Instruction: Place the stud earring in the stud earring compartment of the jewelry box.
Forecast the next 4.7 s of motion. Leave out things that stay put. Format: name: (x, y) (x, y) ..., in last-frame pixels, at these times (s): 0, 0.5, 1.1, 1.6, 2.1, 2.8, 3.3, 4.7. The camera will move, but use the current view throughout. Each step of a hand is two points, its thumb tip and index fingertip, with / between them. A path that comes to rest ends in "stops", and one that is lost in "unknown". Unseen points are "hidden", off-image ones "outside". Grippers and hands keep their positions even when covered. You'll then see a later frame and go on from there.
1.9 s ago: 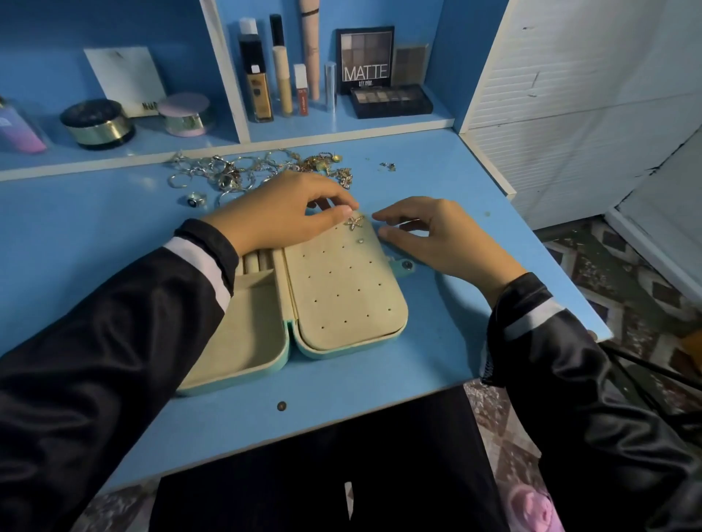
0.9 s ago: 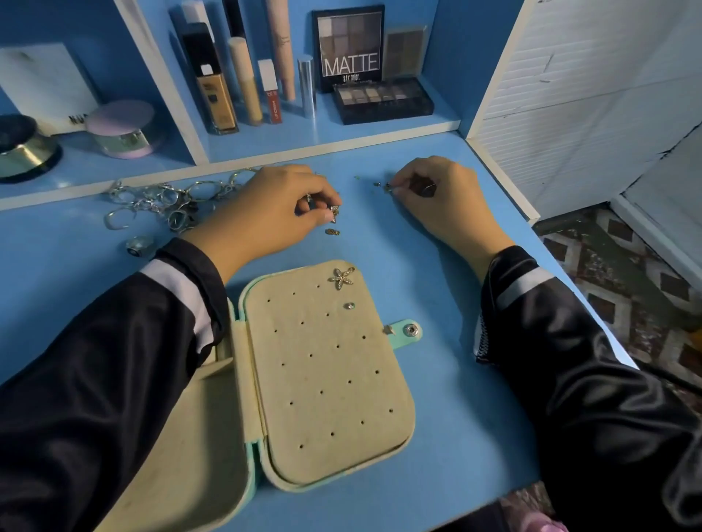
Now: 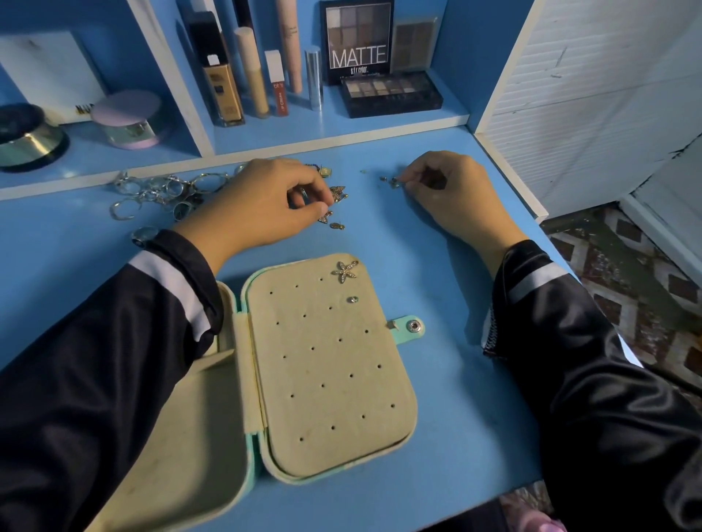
gold butterfly stud earring: (326, 216) hidden hidden hidden (327, 206) (328, 187) (316, 216) (327, 337)
small metal earring back: (396, 183) (393, 182) (395, 183) (395, 183) (394, 183) (393, 195) (392, 206) (381, 314)
left hand: (323, 206)/(329, 203) (330, 212)/(336, 206) (325, 209)/(333, 207) (324, 213)/(331, 211) (326, 193)/(328, 191) (328, 179)/(327, 171) (316, 206)/(314, 200) (332, 337)/(323, 321)
right hand: (413, 183)/(401, 183) (400, 183)/(402, 184) (406, 185)/(402, 187) (406, 186)/(400, 187) (399, 186)/(406, 186) (409, 180)/(405, 181) (395, 208)/(393, 208) (391, 308)/(385, 313)

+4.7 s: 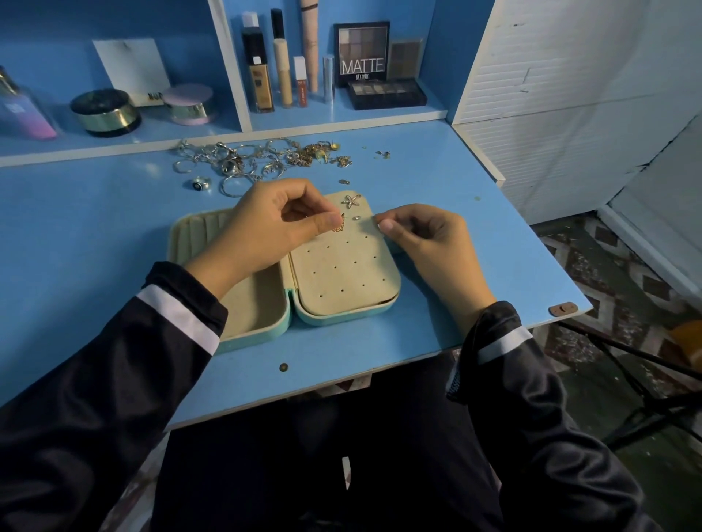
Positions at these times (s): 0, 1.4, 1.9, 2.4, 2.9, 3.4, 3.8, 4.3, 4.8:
beige perforated earring panel: (342, 259) (342, 244) (342, 245) (344, 244) (344, 242) (333, 238) (323, 229) (299, 226) (294, 225)
gold butterfly stud earring: (339, 224) (348, 216) (350, 215) (345, 215) (340, 216) (335, 216) (314, 212) hidden hidden
small metal earring back: (375, 219) hidden hidden hidden hidden hidden hidden (324, 180) hidden
left hand: (343, 219)/(336, 214) (347, 211)/(343, 207) (345, 211)/(351, 202) (345, 206)/(349, 202) (338, 214)/(346, 201) (368, 256)/(339, 200) (363, 262)/(320, 194) (321, 247)/(294, 191) (314, 249)/(283, 192)
right hand: (383, 221)/(379, 224) (377, 202)/(373, 194) (377, 201)/(372, 193) (375, 199)/(370, 192) (374, 199)/(369, 193) (366, 191)/(360, 183) (347, 181)/(341, 173) (328, 193)/(328, 182) (317, 199)/(315, 191)

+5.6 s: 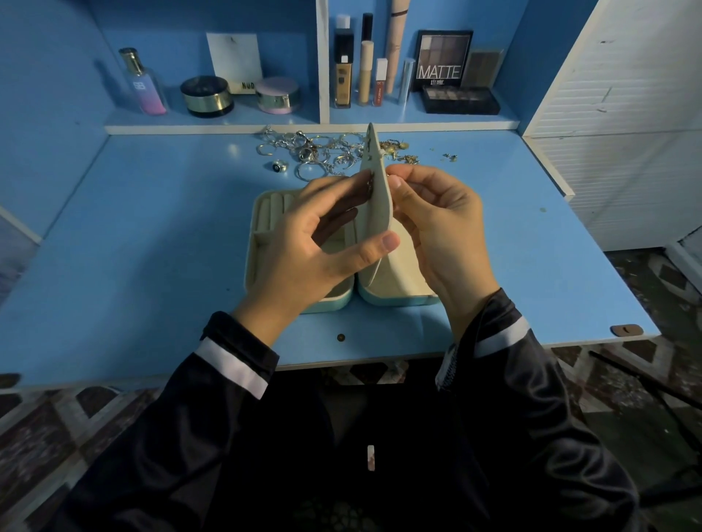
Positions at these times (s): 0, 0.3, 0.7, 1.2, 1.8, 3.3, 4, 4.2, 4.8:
beige perforated earring panel: (375, 205) (375, 206) (375, 204) (374, 203) (373, 202) (374, 204) (377, 202) (381, 204) (404, 217)
left hand: (390, 230)/(366, 176) (391, 232)/(367, 176) (370, 209)/(362, 172) (373, 213)/(364, 173) (372, 214)/(362, 171) (373, 220)/(361, 172) (373, 217)/(365, 173) (380, 216)/(371, 174) (409, 217)/(395, 179)
right hand: (390, 185)/(387, 179) (391, 183)/(386, 178) (389, 184)/(383, 178) (385, 186)/(379, 175) (382, 185)/(381, 177) (379, 183)/(376, 175) (391, 173)/(388, 146) (399, 160)/(390, 138) (435, 179)/(427, 164)

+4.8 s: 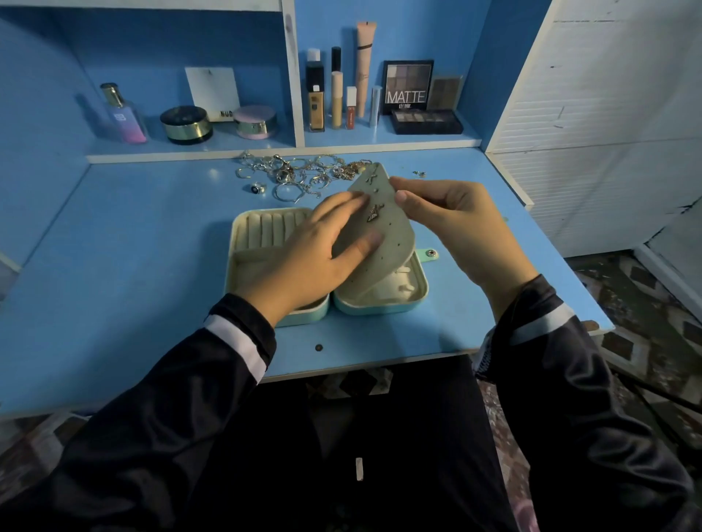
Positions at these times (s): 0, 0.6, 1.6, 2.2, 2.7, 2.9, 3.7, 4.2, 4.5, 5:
beige perforated earring panel: (373, 230) (382, 252) (377, 256) stops
left hand: (377, 230)/(364, 196) (394, 255)/(382, 209) (377, 169)/(383, 165) (382, 170)/(389, 172) (386, 177)/(388, 175) (388, 176)/(388, 177) (386, 173)/(392, 171) stops
right hand: (398, 195)/(391, 181) (413, 235)/(408, 224) (433, 182)/(430, 180) (436, 170)/(430, 168) stops

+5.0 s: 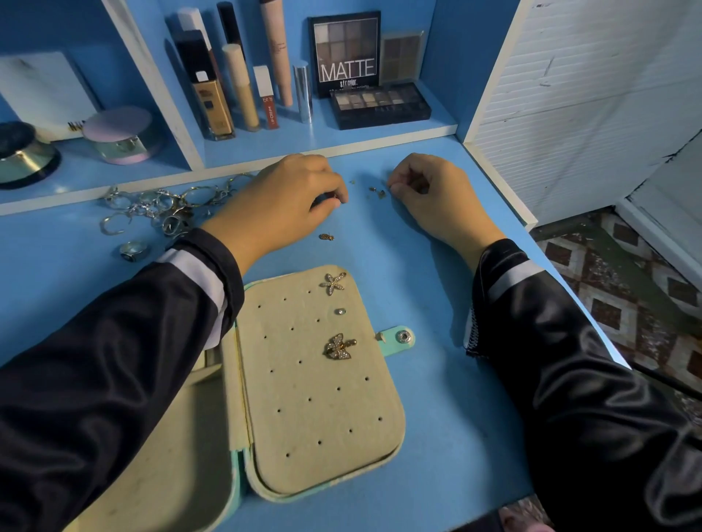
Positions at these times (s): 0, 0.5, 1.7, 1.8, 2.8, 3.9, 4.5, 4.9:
gold butterfly stud earring: hidden hidden (341, 172) (338, 169) (335, 173) (326, 228) (326, 229) (313, 273)
left hand: (335, 194)/(343, 195) (336, 193)/(340, 193) (337, 165)/(335, 161) (335, 162)/(332, 159) (326, 170)/(326, 168) (317, 217)/(321, 213) (318, 220)/(317, 213) (304, 262)/(305, 258)
right hand: (398, 186)/(392, 188) (398, 183)/(393, 185) (387, 167)/(388, 162) (384, 168)/(386, 163) (374, 180)/(379, 176) (338, 214)/(337, 217) (341, 224)/(336, 218) (357, 266)/(359, 258)

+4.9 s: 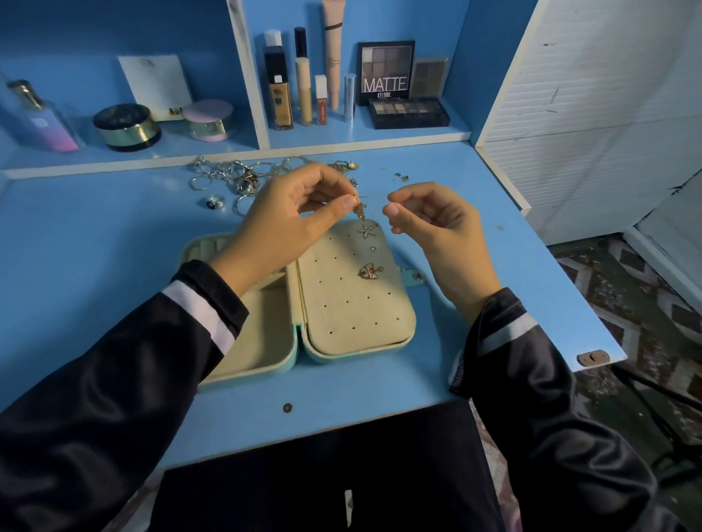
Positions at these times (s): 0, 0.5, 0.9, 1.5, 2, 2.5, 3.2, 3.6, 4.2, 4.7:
beige perforated earring panel: (354, 287) (354, 287) (354, 287) (358, 282) (353, 278) (353, 275) (352, 277) (351, 275) (348, 273) (339, 275)
gold butterfly stud earring: (359, 208) (360, 265) (359, 275) (364, 271) (361, 272) (359, 277) (363, 278) (367, 277) (364, 272) (351, 276)
left hand: (352, 202)/(355, 194) (358, 255)/(360, 249) (352, 266)/(357, 262) (356, 263)/(362, 257) (360, 261)/(363, 255) (355, 262)/(358, 257) (362, 264)/(362, 259) (363, 265)/(369, 261) (354, 267)/(360, 260) (356, 291)/(353, 252)
right hand: (389, 209)/(390, 204) (407, 262)/(408, 264) (404, 266)/(405, 267) (402, 249)/(401, 249) (392, 235)/(393, 232) (393, 234)/(394, 230) (390, 233)/(391, 231) (389, 232)/(390, 230) (389, 234)/(387, 228) (381, 235)/(382, 230)

